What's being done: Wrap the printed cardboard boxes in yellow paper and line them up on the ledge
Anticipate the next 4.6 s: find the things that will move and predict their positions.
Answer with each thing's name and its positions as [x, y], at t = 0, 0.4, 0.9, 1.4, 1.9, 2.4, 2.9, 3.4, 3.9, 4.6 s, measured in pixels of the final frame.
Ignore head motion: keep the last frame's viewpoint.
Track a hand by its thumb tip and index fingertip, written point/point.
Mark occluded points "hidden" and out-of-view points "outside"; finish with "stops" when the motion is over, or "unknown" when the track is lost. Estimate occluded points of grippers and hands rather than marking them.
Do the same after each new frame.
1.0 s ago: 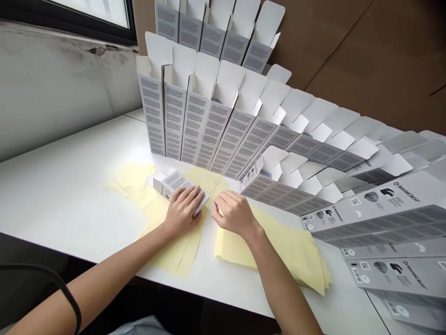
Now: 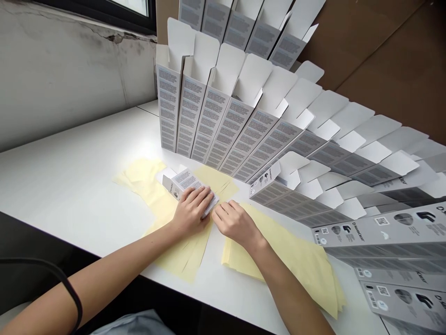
right hand: [219, 210]/[221, 219] [217, 214]/[221, 217] [221, 211]/[215, 211] [219, 215]/[213, 212] [215, 224]/[206, 211] [214, 225]/[207, 213] [212, 196]/[212, 196] [210, 206]/[213, 200] [217, 199]/[214, 200] [219, 197]/[215, 201]

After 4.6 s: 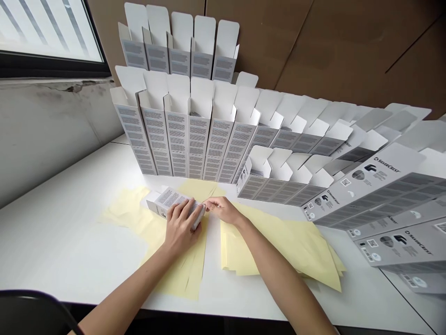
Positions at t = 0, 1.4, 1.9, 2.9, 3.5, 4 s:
small white printed cardboard box: [176, 207] [176, 207] [176, 207] [186, 199] [235, 171] [235, 169]
left hand: [197, 220]/[202, 206] [199, 217]/[201, 205] [197, 219]/[200, 205] [194, 206]/[182, 197] [233, 187]/[223, 168] [235, 186]/[226, 174]
right hand: [204, 205]/[203, 211] [200, 216]/[203, 208] [201, 215]/[204, 209] [208, 213]/[204, 213] [245, 190]/[241, 191] [245, 191]/[242, 192]

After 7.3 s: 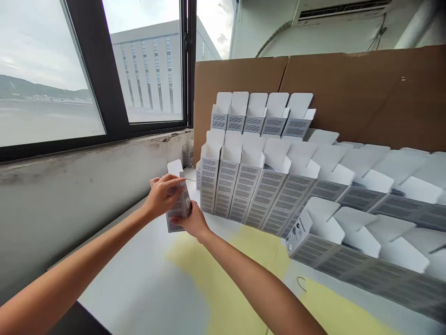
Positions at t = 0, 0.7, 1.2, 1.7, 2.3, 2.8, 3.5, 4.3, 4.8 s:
small white printed cardboard box: [178, 202] [262, 279] [271, 281] stops
left hand: [182, 186]/[186, 181] [255, 256]/[248, 243] outside/[331, 284] outside/[367, 334] outside outside outside outside/[337, 329] [293, 311]/[297, 289]
right hand: [171, 219]/[183, 204] [350, 314]/[351, 309] [392, 316]/[382, 314] [415, 334]/[400, 327] outside/[360, 324] outside outside [404, 330]/[398, 327] [406, 326]/[398, 323]

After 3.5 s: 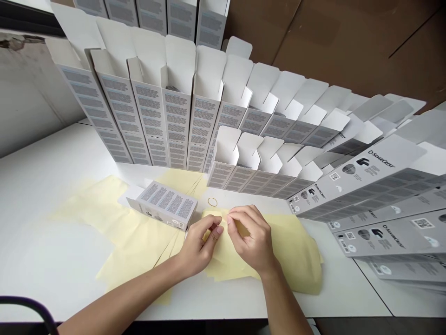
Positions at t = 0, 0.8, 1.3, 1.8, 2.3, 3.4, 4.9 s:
small white printed cardboard box: [164, 205] [164, 205] [163, 203] [155, 194] stops
left hand: [221, 227]/[222, 233] [222, 227]/[214, 221] [188, 220]/[192, 205] [178, 212]/[182, 194] stops
right hand: [231, 220]/[229, 222] [246, 207]/[242, 206] [249, 204]/[245, 204] [218, 204]/[213, 205] [188, 200]/[184, 201] [180, 210]/[177, 211] [189, 196]/[186, 200]

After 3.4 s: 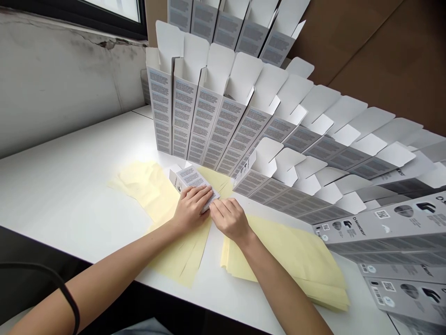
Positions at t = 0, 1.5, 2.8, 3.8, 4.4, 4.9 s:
left hand: [210, 205]/[215, 192] [208, 206]/[214, 193] [209, 205]/[216, 192] [208, 206]/[215, 193] [207, 206]/[215, 193] [197, 187]/[176, 176]
right hand: [213, 206]/[210, 207] [225, 195]/[219, 198] [217, 198]/[211, 194] [216, 198]/[213, 194] [218, 196]/[214, 193] [211, 192]/[208, 191]

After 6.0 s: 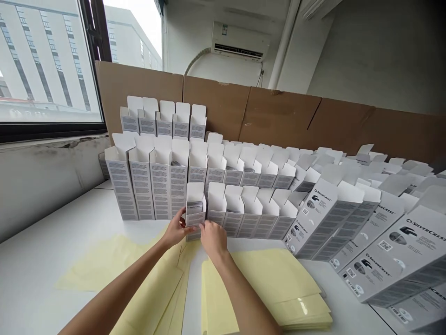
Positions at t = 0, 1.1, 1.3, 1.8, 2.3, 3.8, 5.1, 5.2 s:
small white printed cardboard box: hidden [101, 164] [101, 164] [101, 164] [101, 158] [114, 231] [170, 248] [170, 248]
yellow paper sheet: [263, 282] [263, 282] [263, 282] [263, 282] [263, 282] [263, 282] [260, 272] [259, 273]
left hand: [197, 226]/[190, 208] [152, 229]/[156, 228] [120, 229]/[126, 228] [78, 202]/[81, 202] [93, 183]/[95, 182] [110, 225]/[76, 204] [220, 265]/[218, 256] [219, 265]/[219, 265]
right hand: [202, 225]/[203, 230] [160, 235]/[155, 234] [128, 234]/[122, 232] [87, 198]/[87, 194] [99, 171]/[105, 161] [124, 265]/[149, 219] [237, 238]/[232, 240] [236, 239]/[232, 241]

